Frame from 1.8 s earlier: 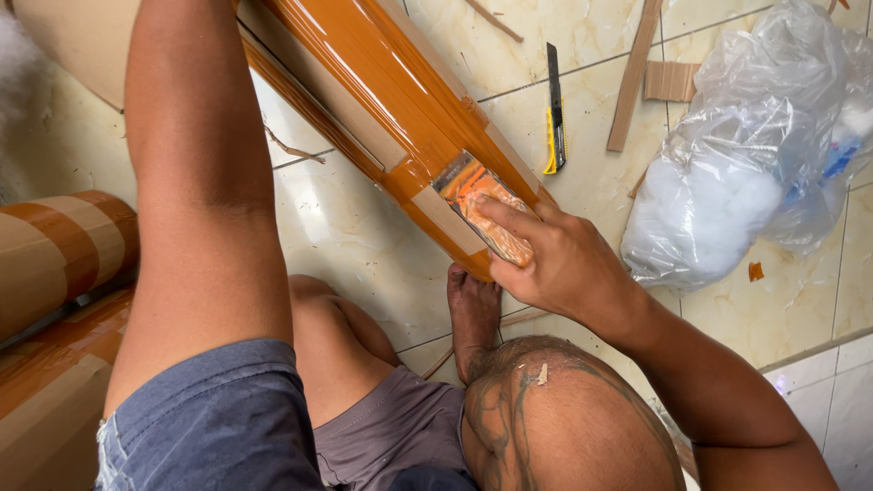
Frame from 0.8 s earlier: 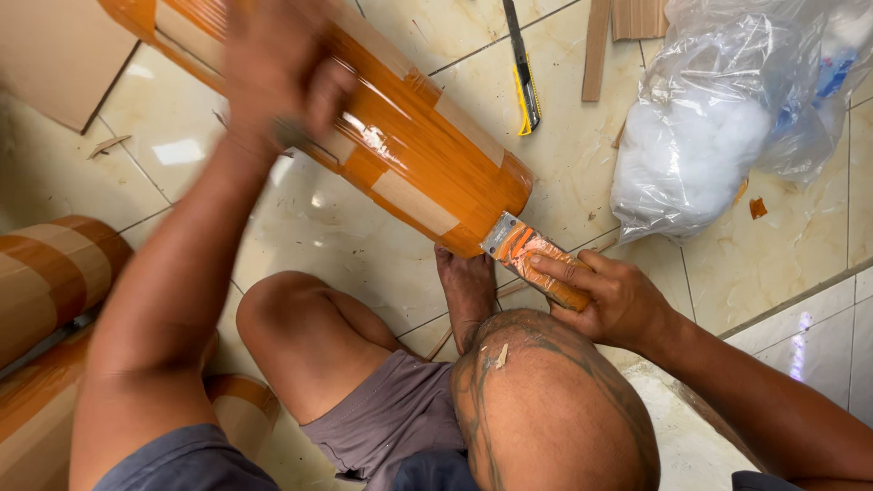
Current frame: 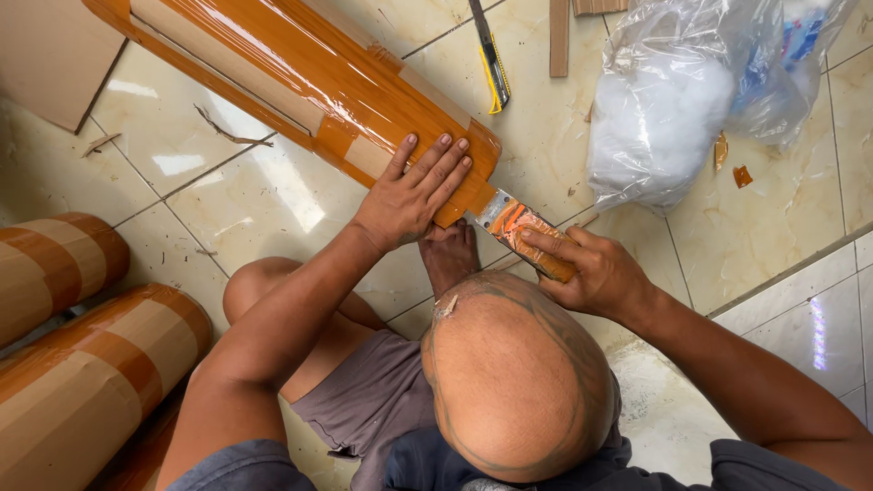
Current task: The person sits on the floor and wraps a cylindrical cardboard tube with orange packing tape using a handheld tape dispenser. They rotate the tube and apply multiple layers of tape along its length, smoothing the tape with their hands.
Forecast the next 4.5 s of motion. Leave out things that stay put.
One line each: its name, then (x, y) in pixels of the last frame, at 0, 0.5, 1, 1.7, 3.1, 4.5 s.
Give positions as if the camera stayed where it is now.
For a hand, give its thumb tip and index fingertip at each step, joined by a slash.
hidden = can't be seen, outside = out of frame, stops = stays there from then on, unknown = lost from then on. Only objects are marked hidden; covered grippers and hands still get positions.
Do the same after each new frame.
cardboard tube wrapped in orange tape: (293, 75) (292, 66) (289, 64) (274, 69) (284, 81) (236, 113)
orange handheld tape dispenser: (525, 235) (518, 204) (542, 161) (492, 39) (498, 32) (431, 156)
left hand: (462, 229)/(464, 155) (487, 182)/(471, 157) (480, 189)/(477, 133) (462, 193)/(452, 154) (472, 211)/(447, 159) (370, 169)/(365, 136)
right hand: (540, 277)/(522, 229) (534, 248)/(510, 202) (538, 197)/(538, 152) (460, 88)/(492, 40) (464, 73)/(495, 21) (448, 198)/(449, 177)

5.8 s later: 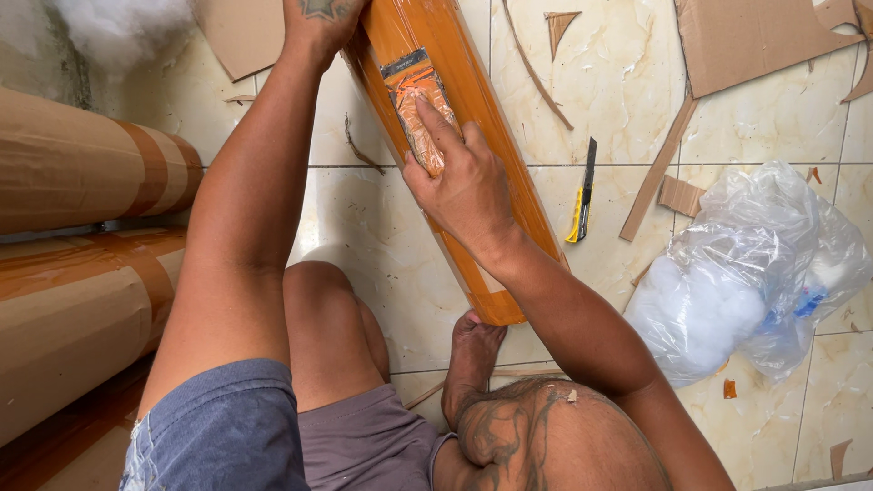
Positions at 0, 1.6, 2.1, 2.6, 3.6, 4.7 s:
cardboard tube wrapped in orange tape: (450, 130) hidden hidden (460, 144) (478, 163) (485, 172)
orange handheld tape dispenser: (420, 109) (443, 101) (492, 164) (500, 177) (554, 276) (585, 365)
right hand: (412, 162)/(422, 98) (433, 148)/(443, 86) (488, 209)/(489, 157) (496, 219)/(493, 167) (552, 317)/(550, 261) (580, 409)/(585, 363)

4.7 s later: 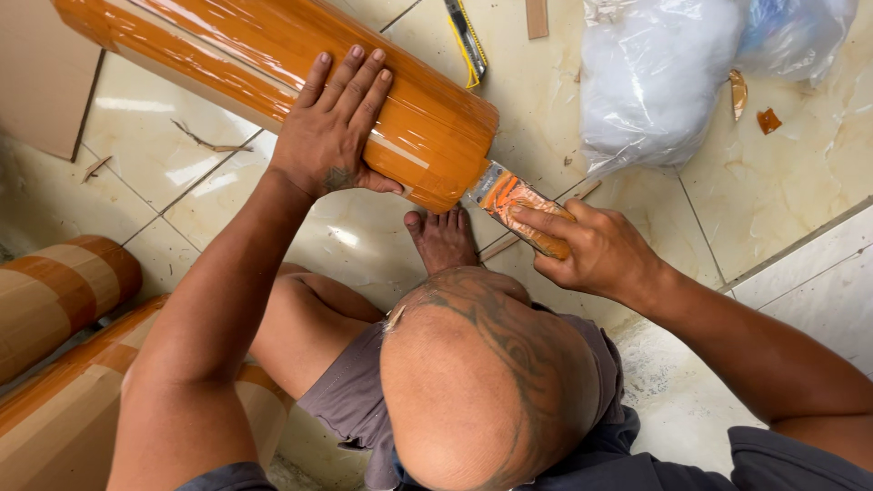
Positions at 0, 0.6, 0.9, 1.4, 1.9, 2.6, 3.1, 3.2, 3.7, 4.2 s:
cardboard tube wrapped in orange tape: (286, 82) (274, 74) (271, 78) (273, 72) (268, 77) (245, 81) (245, 81) (245, 81) (253, 75) (256, 73)
orange handheld tape dispenser: (518, 209) (533, 209) (510, 197) (539, 187) (538, 88) (383, 92) (290, 77) (273, 77) (202, 49) (176, 37)
left hand: (406, 198)/(383, 69) (466, 212)/(480, 130) (459, 219)/(480, 140) (458, 205)/(472, 182) (477, 197)/(484, 142) (298, 75)/(316, 67) outside/(165, 10) outside/(92, 2) outside outside
right hand: (538, 253)/(514, 207) (552, 256)/(523, 208) (525, 241)/(498, 195) (543, 208)/(530, 175) (539, 146)/(544, 87) (421, 131)/(387, 104) (356, 123)/(296, 74) (333, 124)/(269, 74) (259, 101)/(196, 38) (232, 91)/(168, 26)

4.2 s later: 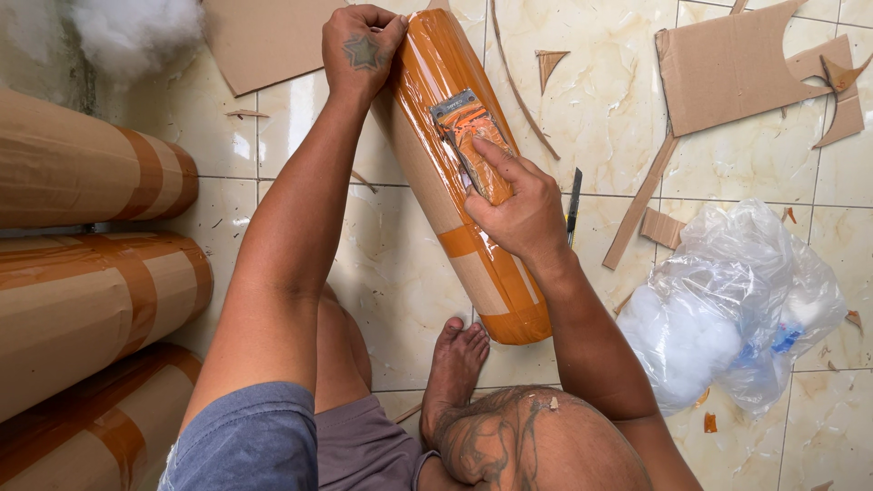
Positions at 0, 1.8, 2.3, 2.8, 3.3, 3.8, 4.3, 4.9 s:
cardboard tube wrapped in orange tape: (464, 177) hidden hidden hidden (460, 184) (456, 185) (474, 197) (477, 188)
orange handheld tape dispenser: (475, 143) (473, 155) (501, 218) (502, 221) (504, 222) (530, 275) (553, 317) (561, 316)
right hand: (473, 190)/(477, 136) (474, 201)/(475, 148) (500, 258)/(498, 211) (500, 259)/(497, 214) (499, 260)/(498, 213) (530, 317)/(526, 265) (551, 359)/(548, 311) (557, 363)/(556, 316)

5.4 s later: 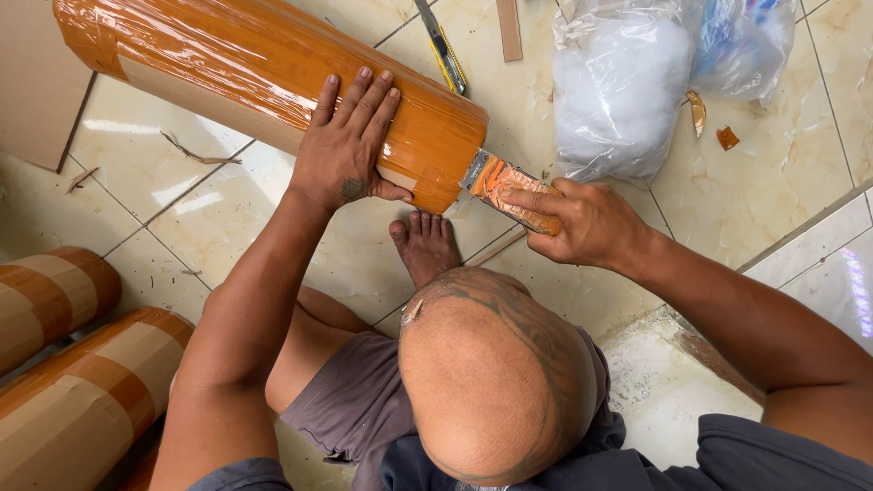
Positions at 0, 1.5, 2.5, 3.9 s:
cardboard tube wrapped in orange tape: (273, 89) (283, 66) (284, 69) (208, 126)
orange handheld tape dispenser: (514, 192) (569, 196) (519, 168) (519, 168)
left hand: (412, 207)/(390, 87) (481, 154)/(475, 129) (471, 182)/(470, 108) (308, 210)/(232, 211)
right hand: (531, 235)/(504, 192) (545, 208)/(527, 183) (510, 81)/(505, 41) (445, 52)/(453, 32)

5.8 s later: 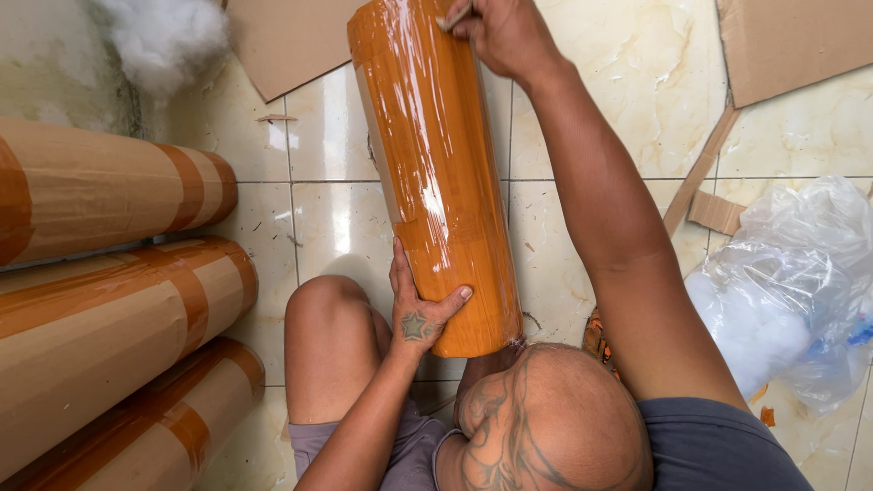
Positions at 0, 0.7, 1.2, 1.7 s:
small beige scrap: (454, 18) (519, 391) (484, 304) (403, 99)
left hand: (472, 293)/(391, 241) (470, 287)/(390, 241) (487, 288)/(401, 243) (488, 283)/(410, 241)
right hand: (451, 16)/(439, 23) (535, 374)/(513, 374) unknown

